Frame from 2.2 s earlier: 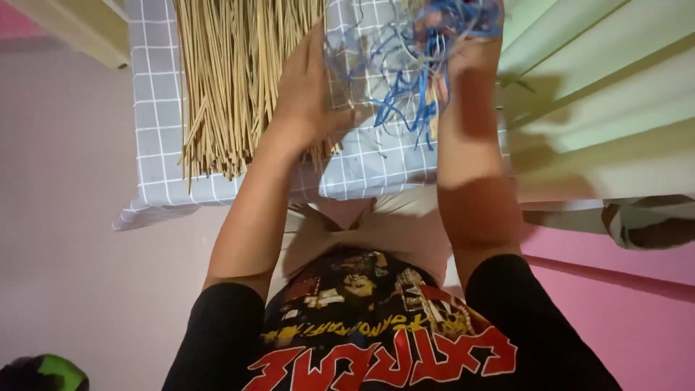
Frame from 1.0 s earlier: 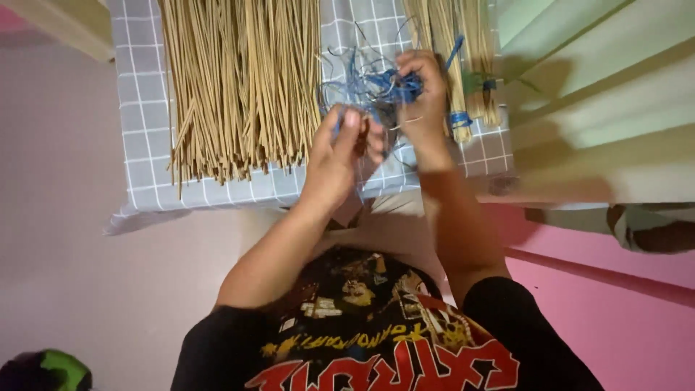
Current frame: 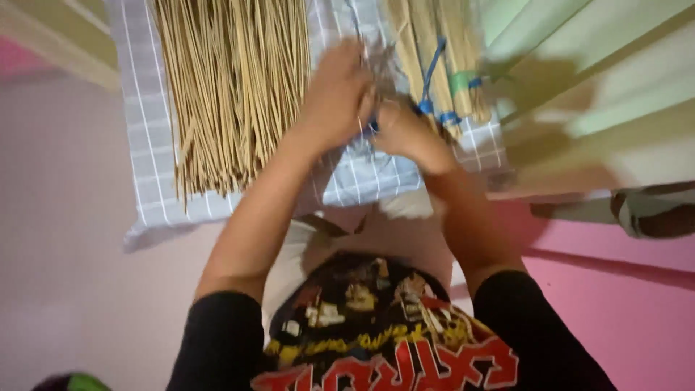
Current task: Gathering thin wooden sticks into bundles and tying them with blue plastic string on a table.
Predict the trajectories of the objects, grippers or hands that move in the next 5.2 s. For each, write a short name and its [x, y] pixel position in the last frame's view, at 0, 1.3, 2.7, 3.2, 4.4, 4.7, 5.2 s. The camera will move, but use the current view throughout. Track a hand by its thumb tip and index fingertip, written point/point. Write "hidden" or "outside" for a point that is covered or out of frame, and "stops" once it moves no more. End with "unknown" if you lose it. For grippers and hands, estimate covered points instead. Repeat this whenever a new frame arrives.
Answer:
tangle of blue plastic string: [372, 109] [360, 130] [371, 102] [353, 121] [365, 111] [365, 108] [360, 101]
left hand: [373, 96]/[367, 86] [358, 109]/[361, 103] [358, 111]/[349, 80] [360, 104]/[368, 107] [370, 127]/[369, 98] [367, 130]/[363, 97] [385, 135]/[375, 102]
right hand: [370, 134]/[361, 119] [353, 165]/[345, 146] [371, 163]/[362, 158] [351, 136]/[352, 95] [360, 143]/[378, 101] [355, 151]/[374, 114] [366, 153]/[369, 114]

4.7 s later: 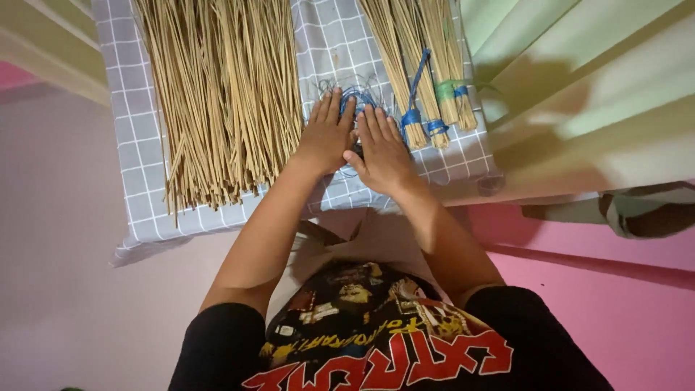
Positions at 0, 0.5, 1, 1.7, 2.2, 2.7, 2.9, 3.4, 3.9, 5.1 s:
tangle of blue plastic string: [353, 111] [348, 105] [358, 116] [351, 120] [334, 119] stops
bundle of thin wooden sticks: [389, 54] [389, 54] [378, 19] [412, 70] [271, 96] [243, 73] [234, 36] [186, 52] [144, 97] [102, 215]
blue plastic string tie: [410, 117] [410, 117] [406, 117] [442, 103] [340, 135] [330, 144] [337, 155] [336, 168] [324, 194] [304, 221]
left hand: [357, 133]/[352, 101] [374, 136]/[363, 105] [370, 131]/[362, 105] [361, 133]/[354, 101] [353, 148]/[318, 102] [321, 158]/[318, 147] [326, 167]/[324, 154] [322, 170]/[326, 173] [299, 189]/[309, 197] [184, 197]/[214, 217]
right hand: [346, 154]/[363, 117] [357, 156]/[359, 118] [400, 143]/[411, 116] [446, 123]/[448, 86] [341, 171]/[357, 115] [328, 170]/[319, 148] [334, 180]/[325, 161] [342, 186]/[335, 160] [337, 209]/[328, 209] [339, 218]/[329, 199]

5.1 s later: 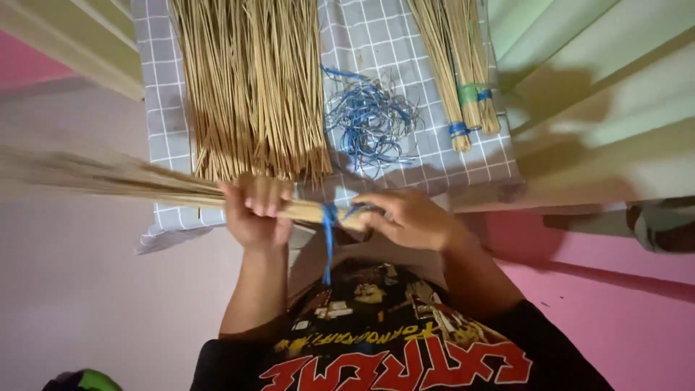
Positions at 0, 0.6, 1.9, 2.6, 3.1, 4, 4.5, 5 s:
bundle of thin wooden sticks: [174, 189] [143, 205] [138, 245] [139, 239] [230, 108] [352, 82] [413, 70] [406, 68]
blue plastic string tie: [330, 215] [250, 189] [390, 95] [371, 71] stops
single thin wooden stick: hidden hidden hidden hidden hidden [327, 114] [248, 61] [252, 47]
left hand: [217, 185]/[243, 206] [122, 189]/[156, 213] [114, 232]/[153, 250] [146, 217]/[174, 233] [299, 149]/[297, 179] [346, 183]/[347, 180] [250, 135]/[256, 139] [234, 114]/[233, 120]
right hand: [364, 215]/[354, 196] [501, 120]/[477, 156] [379, 116]/[388, 96] [389, 124]/[396, 90] [328, 231]/[328, 231] [348, 189]/[348, 192] [384, 176]/[384, 175] [381, 181]/[380, 179]

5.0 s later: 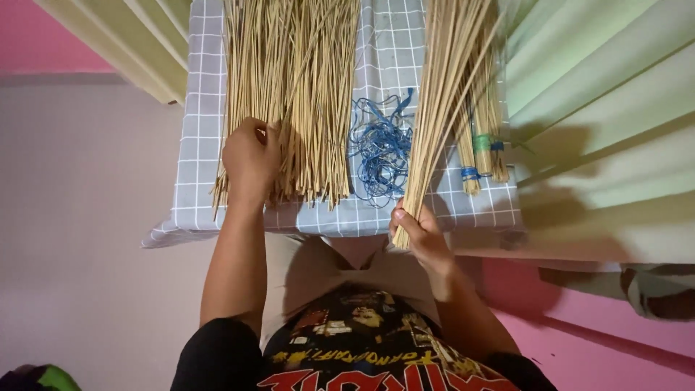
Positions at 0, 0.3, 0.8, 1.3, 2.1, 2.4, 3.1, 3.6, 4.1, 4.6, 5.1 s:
bundle of thin wooden sticks: [438, 109] [425, 110] [390, 119] [406, 127] [435, 129] [407, 130] [437, 125] [407, 122] [427, 127] [451, 118] [415, 132]
single thin wooden stick: hidden hidden hidden [358, 127] [302, 97] hidden hidden hidden hidden hidden hidden
single thin wooden stick: hidden hidden hidden hidden hidden [374, 126] [295, 83] hidden hidden hidden hidden
left hand: [271, 128]/[268, 134] [310, 165]/[314, 164] [370, 230]/[365, 206] [368, 214]/[368, 203] [301, 157]/[296, 153] [367, 220]/[366, 209] [288, 146]/[283, 146] [370, 223]/[369, 213] [330, 194]/[336, 195] [274, 151]/[272, 153] [361, 226]/[365, 223]
right hand: [399, 210]/[398, 208] [389, 209]/[387, 205] [367, 203]/[366, 195] [362, 211]/[369, 199] [383, 208]/[392, 203] [357, 218]/[365, 209] [380, 213]/[388, 202] [362, 223]/[369, 211] [375, 214]/[382, 207] [389, 212]/[400, 200] [365, 221]/[372, 210]

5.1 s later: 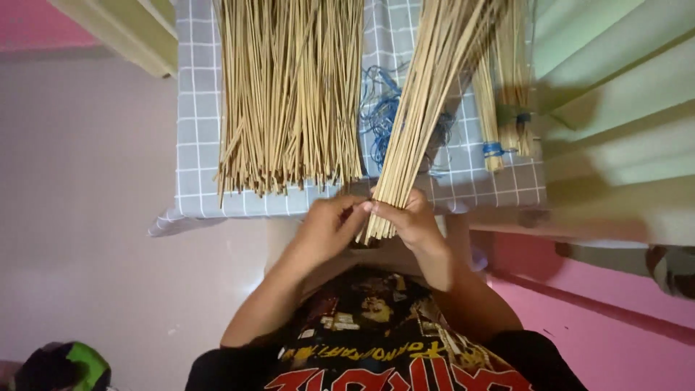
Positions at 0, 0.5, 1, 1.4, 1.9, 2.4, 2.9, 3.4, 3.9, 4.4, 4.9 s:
bundle of thin wooden sticks: [421, 109] [452, 86] [490, 82] [439, 103] [467, 98] [438, 97] [478, 97] [445, 100] [465, 99] [429, 104] [436, 104]
single thin wooden stick: hidden [374, 93] [257, 50] hidden hidden hidden hidden hidden hidden hidden hidden
left hand: [365, 211]/[368, 207] [309, 178]/[315, 170] [253, 137]/[251, 133] [367, 207]/[369, 195] [314, 178]/[317, 176] [354, 203]/[359, 194] [286, 153]/[288, 148] [364, 219]/[367, 211] [279, 156]/[277, 152] [369, 219]/[367, 207] [355, 224]/[361, 210]
right hand: [369, 205]/[375, 194] [385, 193]/[393, 187] [400, 189]/[413, 184] [374, 200]/[385, 194] [395, 195]/[405, 184] [375, 201]/[382, 193] [389, 190]/[399, 176] [370, 198]/[377, 186] [385, 195]/[394, 182] [367, 201]/[371, 185] [372, 203]/[376, 188]

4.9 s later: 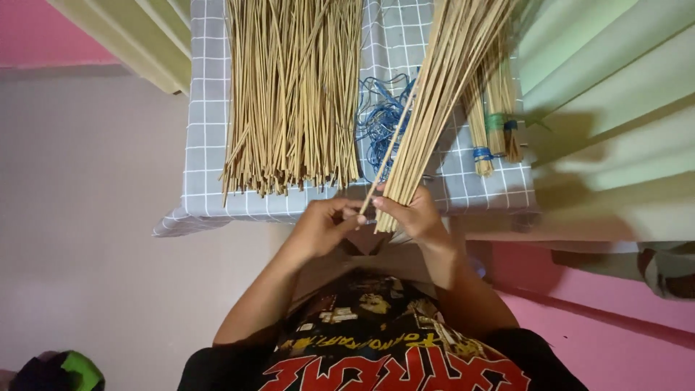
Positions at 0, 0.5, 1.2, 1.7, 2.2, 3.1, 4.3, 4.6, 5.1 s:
bundle of thin wooden sticks: [434, 109] [477, 108] [424, 110] [444, 111] [426, 111] [447, 107] [437, 104] [439, 106] [460, 105]
single thin wooden stick: [402, 117] [303, 83] hidden hidden hidden hidden hidden hidden hidden
single thin wooden stick: hidden hidden [376, 104] [309, 93] hidden hidden hidden hidden hidden
left hand: [357, 223]/[363, 210] [295, 156]/[290, 147] [335, 207]/[345, 201] [301, 167]/[298, 166] [364, 222]/[366, 216] [270, 184]/[235, 178] [349, 196]/[352, 193] [377, 230]/[377, 214] [295, 171]/[297, 166]
right hand: [373, 202]/[377, 189] [400, 193]/[405, 184] [375, 204]/[379, 191] [386, 200]/[390, 188] [370, 207]/[372, 199] [389, 201]/[389, 201] [376, 204]/[376, 196] [380, 203]/[379, 196] [393, 200]/[395, 189]

